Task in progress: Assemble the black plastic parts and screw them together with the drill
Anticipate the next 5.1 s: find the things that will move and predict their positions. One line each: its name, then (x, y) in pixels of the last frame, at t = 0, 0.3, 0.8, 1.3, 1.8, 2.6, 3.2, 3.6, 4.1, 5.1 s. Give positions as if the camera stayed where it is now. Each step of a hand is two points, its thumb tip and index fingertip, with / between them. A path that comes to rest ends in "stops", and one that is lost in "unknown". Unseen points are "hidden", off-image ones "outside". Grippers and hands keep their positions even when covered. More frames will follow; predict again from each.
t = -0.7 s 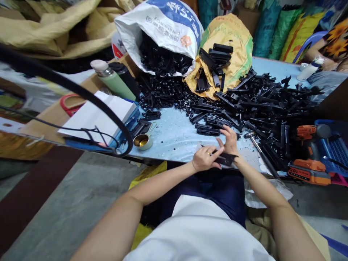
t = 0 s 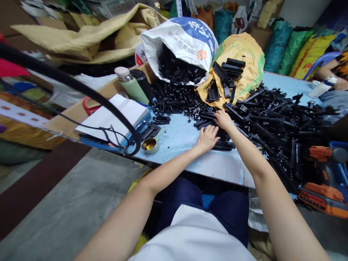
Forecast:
black plastic housing bar: hidden (214, 112) (222, 149) (225, 161) (228, 162) (225, 167) (217, 165) (217, 164) (216, 166) (221, 164)
black plastic forked arm: hidden hidden hidden hidden hidden hidden (241, 161) (247, 164) (236, 177) (237, 174)
left hand: (218, 137)/(218, 128) (174, 114)/(173, 115) (186, 116)/(184, 114) (215, 157)/(216, 152) (220, 163)/(223, 156) (211, 159)/(216, 153) (209, 165)/(213, 161) (220, 166)/(221, 163) (226, 171)/(225, 164) (231, 147)/(230, 141)
right hand: (214, 120)/(212, 118) (210, 117)/(211, 117) (222, 153)/(222, 144) (224, 165)/(221, 159) (228, 166)/(223, 153) (222, 155)/(219, 147) (247, 165)/(236, 158) (244, 163)/(246, 160) (230, 179)/(234, 178) (235, 175)/(238, 172)

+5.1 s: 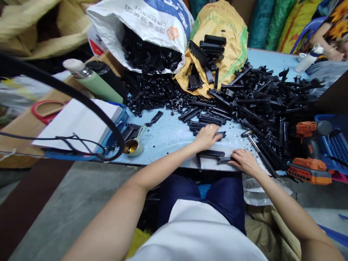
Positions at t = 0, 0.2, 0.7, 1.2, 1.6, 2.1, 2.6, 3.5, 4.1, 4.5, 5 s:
black plastic housing bar: (212, 153) (212, 153) (212, 153) (212, 153) (214, 153) (213, 155) (217, 154) (229, 206) (218, 154) (211, 147) (210, 140)
black plastic forked arm: (229, 160) (230, 160) (234, 160) (234, 160) (234, 160) (234, 160) (234, 158) (237, 216) (224, 157) hidden hidden
black plastic housing bar: hidden hidden hidden hidden hidden hidden hidden hidden hidden (229, 103) (226, 139)
left hand: (220, 134)/(220, 129) (208, 112)/(209, 110) (209, 109)/(208, 107) (197, 146)/(197, 149) (200, 148)/(200, 150) (200, 150)/(203, 148) (209, 163)/(213, 155) (208, 219)/(230, 201) (227, 154)/(213, 129) (227, 148)/(226, 130) (162, 114)/(160, 109)
right hand: (228, 161)/(231, 158) (229, 163)/(231, 159) (224, 118)/(220, 117) (221, 116)/(219, 116) (233, 121)/(230, 122) (226, 143)/(225, 143) (224, 160)/(222, 155) (243, 198)/(222, 178) (227, 115)/(225, 117) (228, 110)/(229, 111) (224, 143)/(224, 135)

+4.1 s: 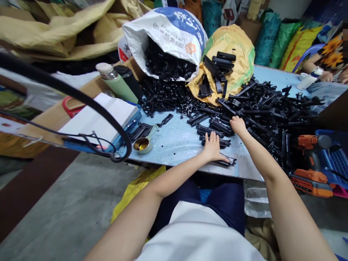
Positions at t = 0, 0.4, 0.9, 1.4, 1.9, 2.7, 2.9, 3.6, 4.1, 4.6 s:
black plastic housing bar: (222, 159) (215, 152) (216, 145) stops
black plastic housing bar: hidden (235, 112) (231, 145) (220, 163) (225, 158) (222, 156) (217, 153) (216, 160) stops
black plastic forked arm: hidden hidden hidden hidden hidden hidden hidden hidden (270, 139) (276, 130)
left hand: (230, 160)/(218, 135) (230, 154)/(230, 137) (172, 117)/(170, 112) (200, 142)/(202, 137) (216, 155)/(219, 148) (216, 153)/(221, 145) (212, 151)/(215, 144) (213, 160)/(217, 158) (217, 163)/(217, 159) (218, 163)/(218, 158)
right hand: (232, 123)/(230, 125) (234, 118)/(234, 119) (229, 148)/(229, 141) (218, 168)/(216, 159) (223, 156)/(219, 144) (218, 160)/(219, 144) (214, 157)/(214, 144) (229, 123)/(228, 119) (266, 129)/(263, 136) (272, 129)/(265, 132)

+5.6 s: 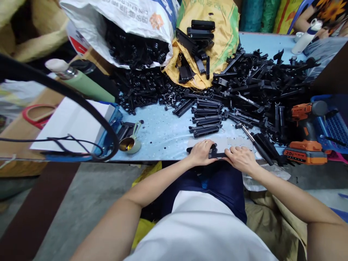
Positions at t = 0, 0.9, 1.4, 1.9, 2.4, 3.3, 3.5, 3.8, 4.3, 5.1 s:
steel hammer with black grip: (256, 144) (256, 144) (256, 144) (256, 144) (256, 144) (251, 136) (252, 138) (250, 154) (238, 154) (253, 140)
black plastic housing bar: (204, 150) (208, 145) (208, 145) (208, 144) (208, 144) (210, 144) (211, 145) (209, 144) (210, 145) (219, 164)
black plastic forked arm: (224, 154) (223, 149) (223, 149) (223, 149) (223, 149) (223, 149) (223, 149) (223, 149) (223, 149) (224, 167)
left hand: (218, 159)/(215, 147) (166, 110)/(170, 108) (181, 130)/(183, 130) (195, 141)/(193, 145) (196, 145)/(198, 139) (216, 152)/(216, 142) (216, 152)/(216, 142) (216, 151)/(216, 142) (216, 151)/(216, 142) (216, 159)/(208, 156)
right hand: (223, 157)/(227, 154) (223, 138)/(222, 134) (205, 87)/(203, 90) (217, 107)/(214, 105) (222, 142)/(222, 145) (250, 140)/(254, 142) (253, 141)/(256, 143) (251, 147)/(251, 161) (242, 157)/(246, 166) (228, 168)/(236, 161)

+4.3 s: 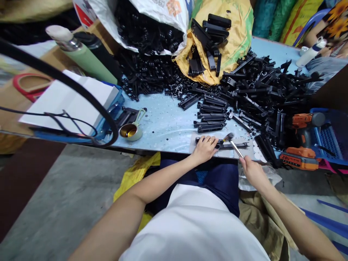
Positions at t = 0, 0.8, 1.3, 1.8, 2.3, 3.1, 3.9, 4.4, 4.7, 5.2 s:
steel hammer with black grip: (239, 154) (255, 144) stops
orange cordless drill: (305, 139) (305, 139) (305, 139) (305, 139) (304, 145) (248, 87) (216, 79) (215, 92) (215, 101) (204, 117)
black plastic housing bar: (212, 142) (221, 162) (233, 173) (209, 142) hidden hidden hidden hidden hidden hidden
black plastic forked arm: (233, 146) (230, 164) (245, 182) hidden hidden hidden hidden hidden hidden hidden
left hand: (217, 149)/(218, 140) (220, 156)/(210, 153) (224, 184)/(234, 156) (226, 138)/(221, 127) (228, 105)/(219, 100) (231, 119)/(220, 110) (232, 121)/(222, 109) (232, 120)/(222, 110) (227, 135)/(218, 121) (225, 138)/(219, 124)
right hand: (244, 157)/(246, 166) (231, 166)/(237, 160) (232, 150)/(231, 139) (296, 135)/(300, 137) (287, 130)/(295, 133) (230, 97)/(229, 96) (211, 96)/(215, 95) (209, 111)/(211, 109) (210, 118)/(211, 117) (202, 132)/(202, 130)

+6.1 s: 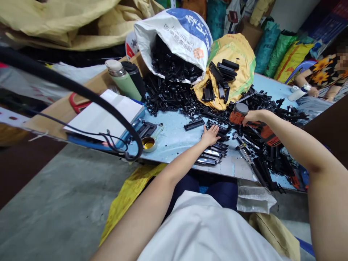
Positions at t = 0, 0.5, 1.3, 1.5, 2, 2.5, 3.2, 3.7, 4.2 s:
orange cordless drill: (253, 122) (250, 128) (251, 148) (250, 148) (250, 150) (249, 155) (303, 183) (296, 168) (295, 171)
left hand: (220, 137)/(220, 129) (219, 136)/(220, 129) (216, 166)/(219, 149) (215, 166)/(216, 150) stops
right hand: (240, 127)/(243, 126) (240, 137)/(242, 136) (242, 154)/(241, 154) unknown

